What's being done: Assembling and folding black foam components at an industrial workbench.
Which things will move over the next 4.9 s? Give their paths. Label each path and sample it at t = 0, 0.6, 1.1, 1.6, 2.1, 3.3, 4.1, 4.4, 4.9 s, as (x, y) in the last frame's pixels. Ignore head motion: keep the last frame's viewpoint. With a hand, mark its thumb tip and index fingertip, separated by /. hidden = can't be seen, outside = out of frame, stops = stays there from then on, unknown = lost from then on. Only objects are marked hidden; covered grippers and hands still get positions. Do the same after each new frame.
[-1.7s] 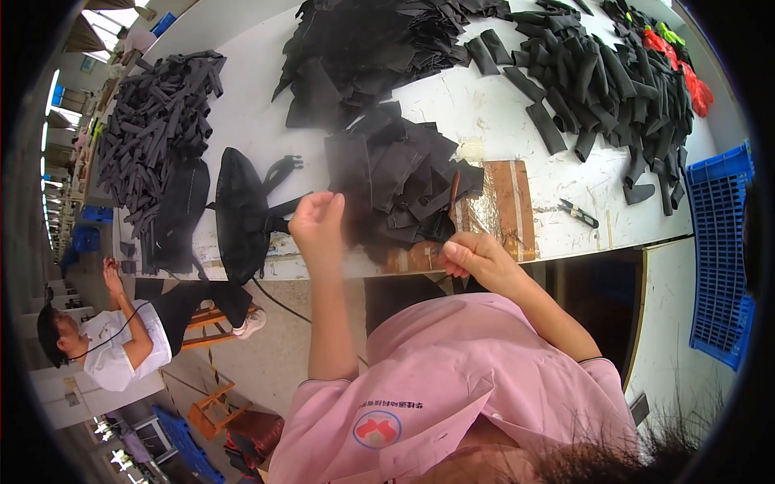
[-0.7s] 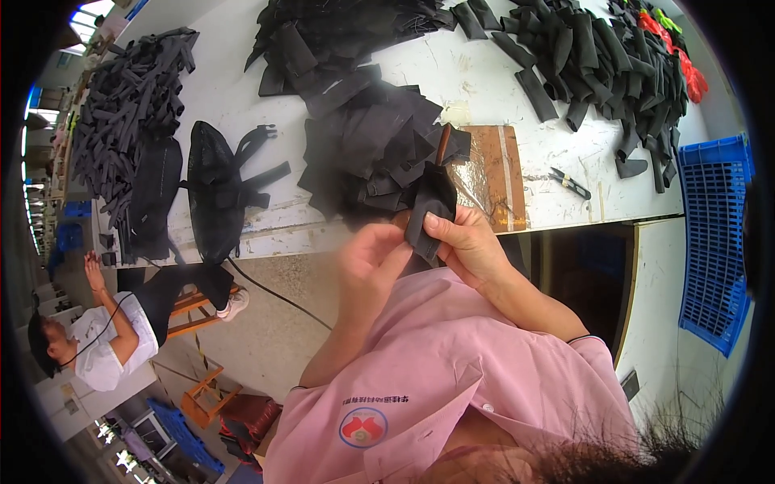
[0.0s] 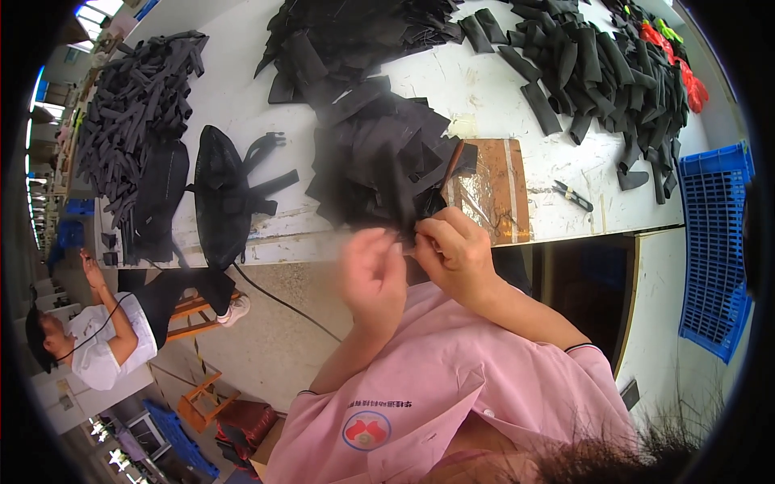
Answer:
black fabric sleeve: (419, 218) (424, 200) (430, 233) (441, 214) (431, 169) (443, 163) (599, 34) (595, 51) (595, 51)
black fabric sleeve: (355, 100) (355, 100) (355, 100) (355, 100) (355, 100) (355, 100) (355, 100) (365, 91) (390, 174)
left hand: (394, 243)/(381, 233) (395, 230)/(382, 209) (432, 259)/(426, 222) (435, 213)/(433, 189) (419, 157)/(435, 141) (465, 163)/(459, 146) (341, 98)/(325, 97) (350, 108)/(334, 104) (383, 190)/(361, 162)
right hand: (419, 237)/(420, 227) (420, 237)/(428, 242) (449, 229)/(449, 238) (459, 201)/(467, 204) (448, 154)/(453, 178) (445, 186)/(457, 189) (586, 53)/(533, 54) (537, 192)/(508, 208) (441, 236)/(437, 225)

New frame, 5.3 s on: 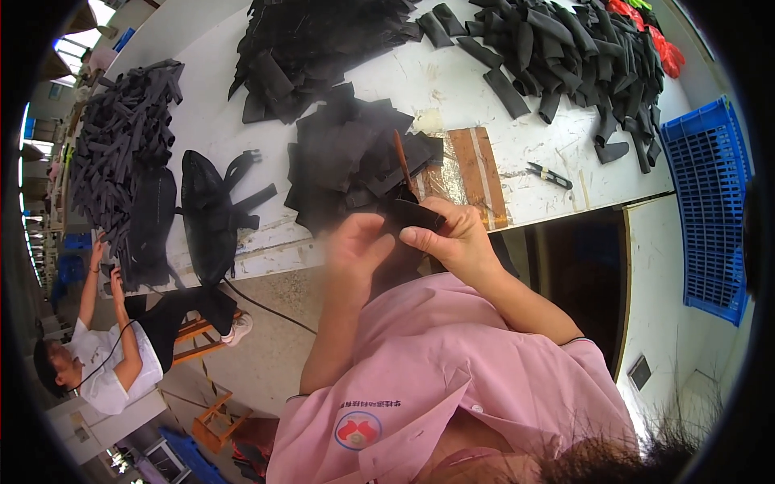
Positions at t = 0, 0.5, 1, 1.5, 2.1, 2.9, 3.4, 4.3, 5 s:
black fabric sleeve: (412, 218) (412, 229) (400, 218) (383, 215) (403, 241) (375, 166) (405, 128) (412, 125) (371, 107)
left hand: (391, 236)/(383, 219) (395, 234)/(396, 235) (393, 231)/(387, 224) (386, 228)/(376, 207) (400, 252)/(393, 214) (358, 154)/(381, 118) (391, 160)/(384, 136) (416, 151)/(414, 135) (358, 143)/(357, 116)
right hand: (404, 233)/(404, 228) (420, 235)/(426, 225) (415, 235)/(413, 223) (406, 222)/(410, 233) (418, 215)/(419, 231) (412, 121)/(413, 150) (411, 134)/(413, 152) (407, 183)/(419, 182) (406, 170)/(425, 183)

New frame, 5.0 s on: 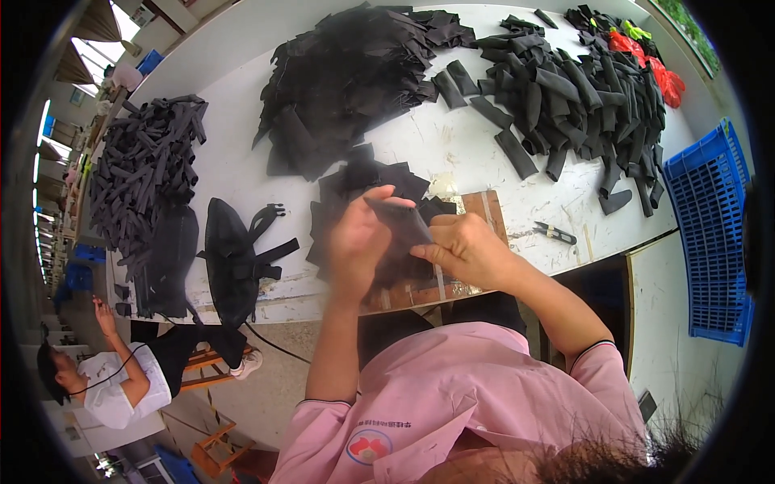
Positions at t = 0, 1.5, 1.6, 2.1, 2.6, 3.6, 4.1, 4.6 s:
black fabric sleeve: hidden (428, 272) (439, 279) (445, 285) (446, 280) (419, 294) (435, 313) (430, 284)
left hand: (381, 217)/(379, 188) (422, 286)/(417, 256) (427, 293)/(423, 262) (395, 290)/(399, 272) (416, 303)/(417, 295) (418, 301)/(412, 277) (427, 319)/(427, 291) (429, 290)/(422, 282)
right hand: (423, 244)/(439, 253) (423, 301)/(419, 295) (429, 307)/(421, 293) (440, 288)/(434, 278) (442, 282)/(431, 278) (434, 291)/(431, 290) (440, 282)/(438, 290) (437, 278)/(438, 281)

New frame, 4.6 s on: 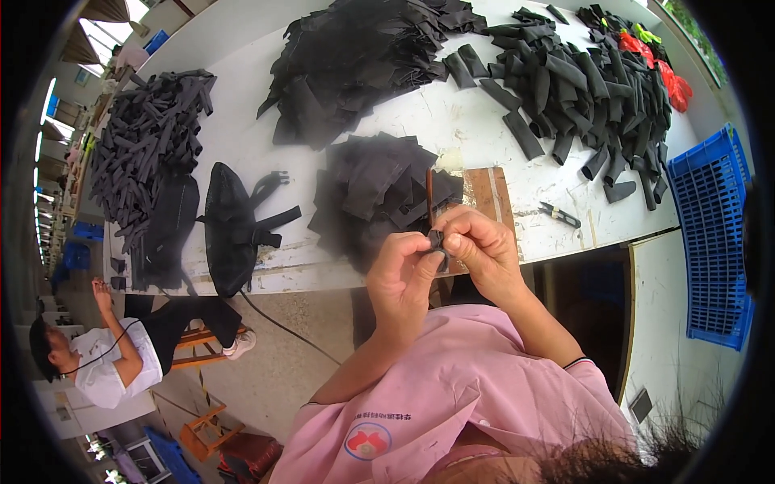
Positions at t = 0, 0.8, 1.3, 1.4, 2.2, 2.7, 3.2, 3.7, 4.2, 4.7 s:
black fabric sleeve: (437, 246) (422, 188) (438, 199) (437, 199) (417, 196) (429, 194) (408, 205) (417, 210) hidden hidden
left hand: (436, 252)/(429, 244) (380, 173)/(410, 156) (433, 203)/(416, 174) (438, 205)/(421, 181) (408, 190)/(411, 179) (451, 192)/(443, 185) (378, 177)/(391, 169) (417, 180)/(419, 168) (321, 239)/(319, 219) (346, 247)/(337, 234)
right hand: (445, 239)/(445, 244) (434, 153)/(434, 182) (430, 170)/(430, 189) (423, 175)/(424, 193) (421, 211)/(441, 200) (429, 211)/(436, 211) (427, 211)/(448, 205) (427, 213)/(450, 211) (562, 79)/(516, 85) (493, 208)/(476, 230)

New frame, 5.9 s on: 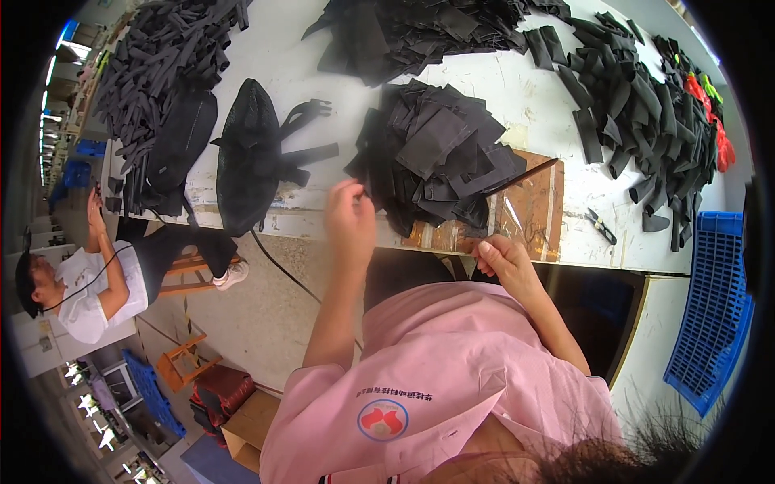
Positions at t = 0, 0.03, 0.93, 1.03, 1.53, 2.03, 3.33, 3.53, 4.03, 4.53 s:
black fabric sleeve: (366, 179) (362, 169) (477, 223) (477, 213) (495, 250) (503, 214) (508, 169) (536, 184) (507, 174) (520, 171)
left hand: (367, 195)/(367, 188) (362, 195)/(362, 189) (471, 256)/(468, 226) (468, 238)/(464, 215) (490, 258)/(499, 229) (487, 217)/(486, 208) (487, 160)/(497, 141) (516, 189)/(509, 152) (509, 181)/(508, 154) (507, 163)/(514, 148)
right hand: (483, 242)/(477, 255) (481, 243)/(477, 255) (480, 243)/(481, 239) (485, 236)/(486, 239) (510, 224)/(505, 232) (513, 224)/(506, 234) (521, 154)/(512, 174) (525, 154)/(518, 172) (505, 171)/(500, 180) (510, 200)/(525, 177)

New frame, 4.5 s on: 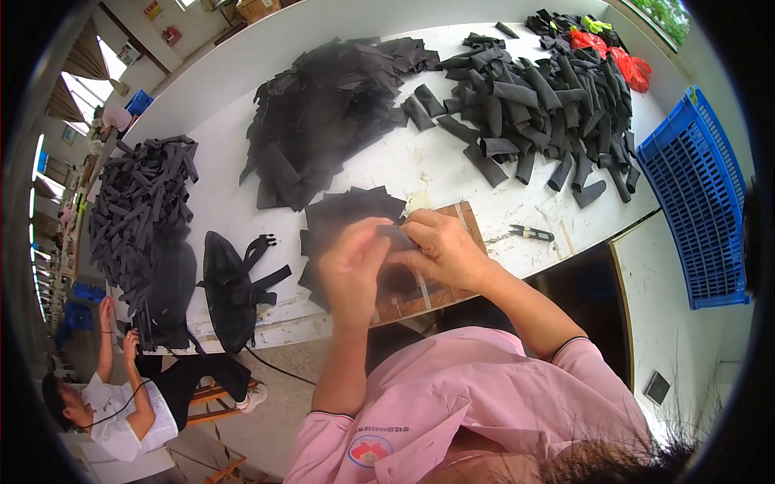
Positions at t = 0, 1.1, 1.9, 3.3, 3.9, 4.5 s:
black fabric sleeve: hidden hidden (332, 292) (368, 286) (373, 280) (388, 269)
left hand: (379, 240)/(380, 226) (339, 241)/(352, 229) (336, 298)/(321, 283) (362, 300)/(351, 286) (372, 308)/(359, 283) (388, 289)/(383, 282)
right hand: (395, 264)/(406, 241) (391, 259)/(412, 254) (487, 199)/(466, 221) (376, 291)/(378, 284) (380, 285)/(384, 297) (397, 279)/(403, 281)

